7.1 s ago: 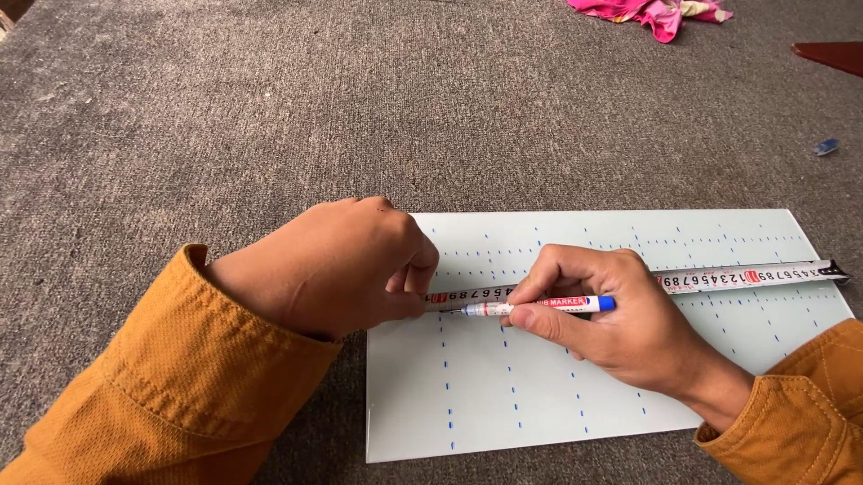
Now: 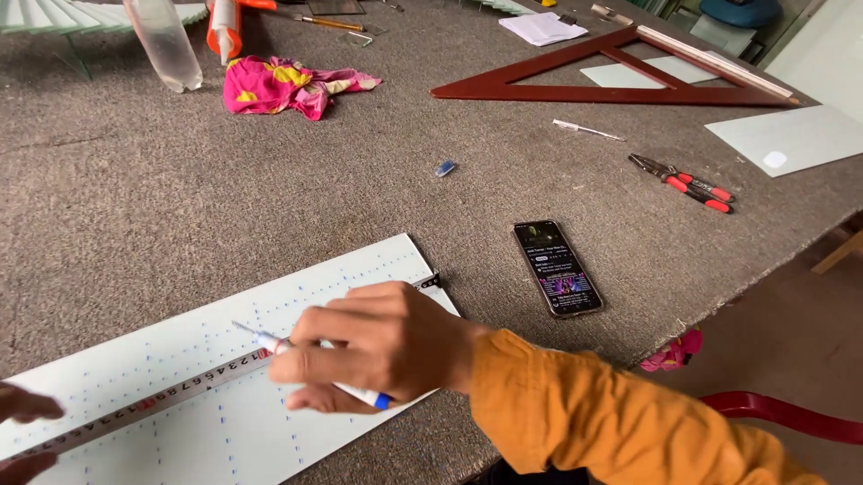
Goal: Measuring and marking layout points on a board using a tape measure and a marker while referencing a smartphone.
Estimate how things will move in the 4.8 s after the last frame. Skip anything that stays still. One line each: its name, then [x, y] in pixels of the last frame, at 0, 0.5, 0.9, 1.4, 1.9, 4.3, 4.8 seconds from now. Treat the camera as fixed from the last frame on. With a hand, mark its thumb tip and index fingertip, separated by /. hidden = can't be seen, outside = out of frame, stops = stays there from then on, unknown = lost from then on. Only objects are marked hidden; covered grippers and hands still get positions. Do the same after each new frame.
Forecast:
white marker with blue end: [324, 370] [334, 305] [333, 305] [382, 226] [401, 251] [444, 220] [497, 291]
metal tape measure: [146, 403] [220, 387] [243, 343] [284, 357] [218, 387] hidden [121, 442]
right hand: [288, 401]/[287, 375] [307, 344]/[294, 319] [306, 335]/[298, 320] [369, 246]/[347, 256] [381, 284]/[383, 271] [459, 194]/[420, 218] [474, 283]/[477, 293]

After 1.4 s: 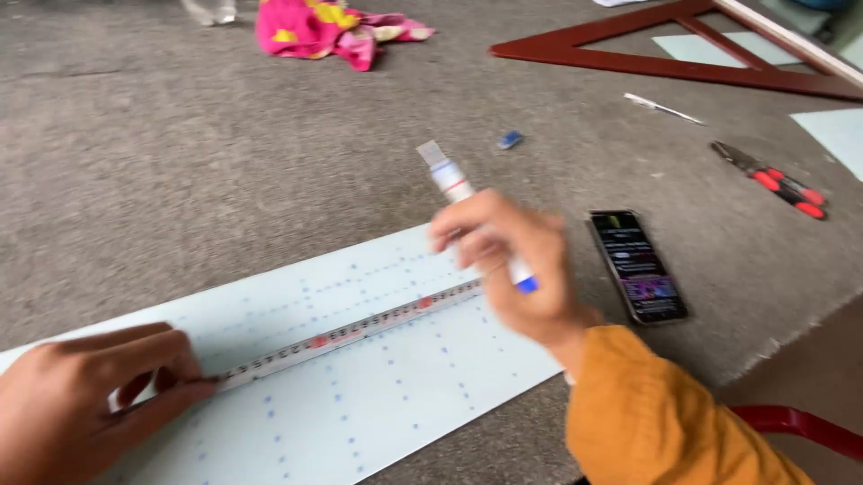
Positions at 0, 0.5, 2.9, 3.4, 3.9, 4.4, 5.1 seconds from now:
white marker with blue end: [475, 216] [472, 241] [553, 216] [580, 298] [642, 284] [703, 237] [656, 248]
metal tape measure: [318, 342] [245, 369] hidden [156, 473] [463, 321] stops
left hand: [204, 388]/[180, 401] [127, 421]/[115, 389] unknown
right hand: [458, 240]/[426, 248] [446, 278]/[449, 264] [585, 186]/[516, 208] [553, 286]/[555, 297] [642, 259]/[598, 298] [671, 227]/[647, 240] [634, 238]/[609, 247]

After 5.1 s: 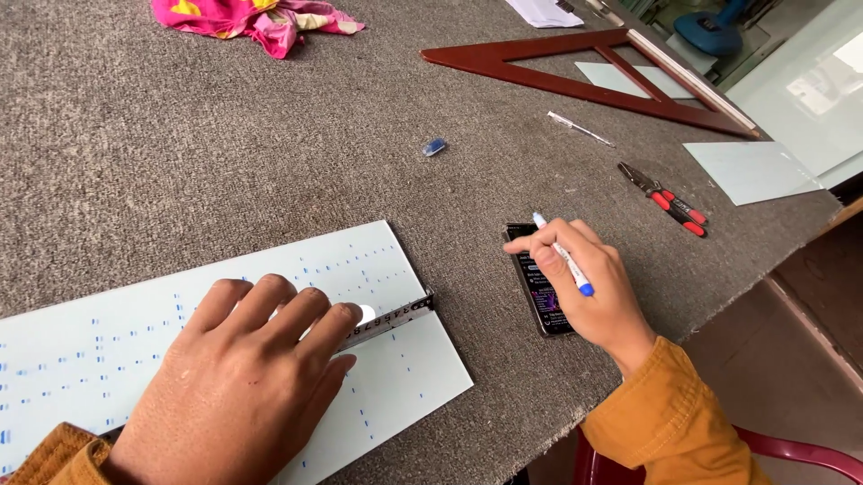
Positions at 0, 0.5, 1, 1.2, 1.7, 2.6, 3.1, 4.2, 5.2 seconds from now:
white marker with blue end: [564, 255] [560, 254] [485, 287] [482, 291] [473, 293] [470, 293] [483, 283] stops
metal tape measure: [375, 326] [378, 318] [357, 325] [355, 327] [352, 328] stops
left hand: [344, 361]/[345, 323] [349, 357]/[336, 338] [333, 324]/[302, 347] [336, 324]/[304, 346] [337, 327]/[304, 349] [334, 326]/[304, 350] [328, 321]/[299, 350] [329, 336]/[295, 353] [327, 340]/[293, 357]
right hand: [544, 244]/[523, 253] [597, 215]/[528, 245] [451, 288]/[465, 291] [447, 292]/[475, 293] [435, 295]/[465, 297] [435, 295]/[462, 299] [449, 280]/[480, 285] [439, 283]/[467, 294] [440, 283]/[467, 295]

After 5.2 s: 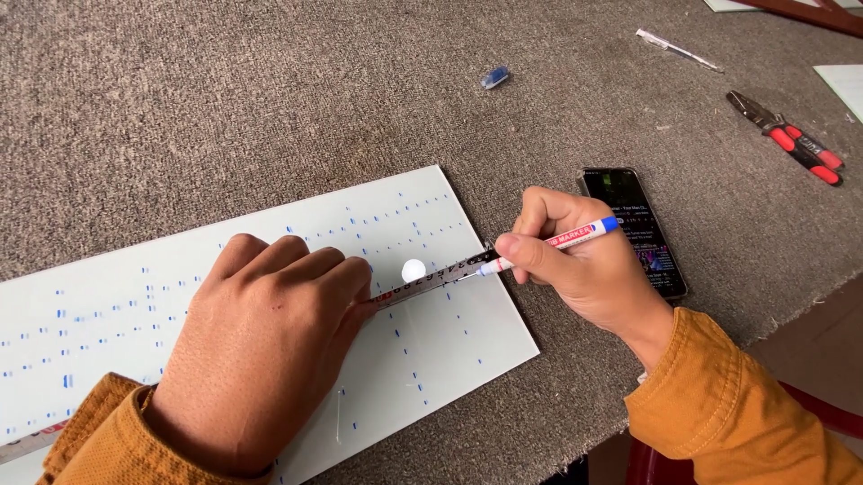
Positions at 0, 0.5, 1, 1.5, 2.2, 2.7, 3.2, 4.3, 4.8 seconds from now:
white marker with blue end: [545, 247] [552, 244] [553, 243] [561, 239] [559, 240] [565, 237] [571, 237] [575, 234] [584, 228]
metal tape measure: [394, 295] [392, 297] [395, 296] [396, 295] [394, 295] [395, 294] [395, 294] [395, 292] [49, 426]
right hand: [500, 243]/[532, 256] [506, 236]/[543, 252] [506, 235]/[543, 251] [514, 231]/[550, 250] [516, 230]/[554, 247] [521, 226]/[559, 244] [527, 225]/[564, 246] [529, 222]/[570, 241] [538, 218]/[576, 238]

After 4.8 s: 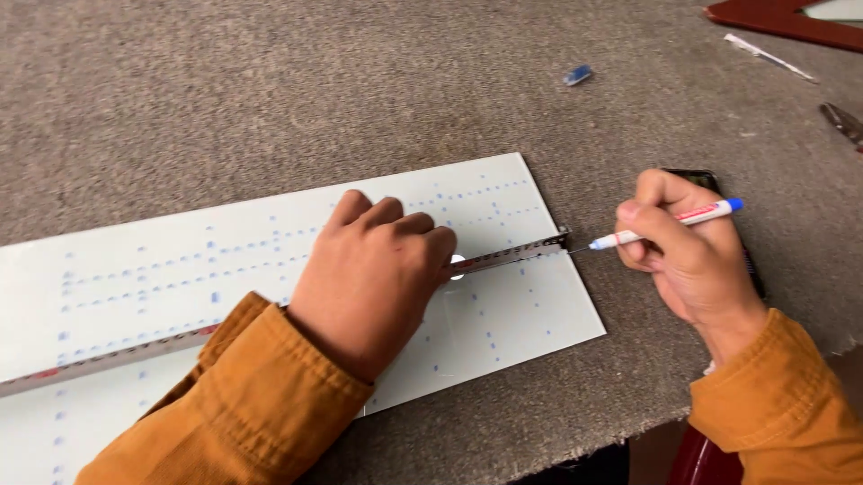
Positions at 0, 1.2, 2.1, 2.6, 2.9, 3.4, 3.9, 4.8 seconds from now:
white marker with blue end: [663, 225] [610, 244] [616, 221] [610, 235] [609, 233] [607, 242] [602, 241] [593, 244]
left hand: [448, 264]/[422, 275] [446, 258]/[412, 281] [435, 255]/[412, 283] [436, 260]/[413, 281] [445, 263]/[414, 282] [442, 266]/[414, 282] [439, 265]/[413, 282] [401, 253]/[417, 283]
right hand: [616, 212]/[654, 234] [591, 242]/[598, 241] [600, 209]/[625, 222] [592, 222]/[614, 234] [589, 222]/[617, 234] [574, 230]/[614, 244] [571, 229]/[614, 243] [566, 234]/[604, 251]

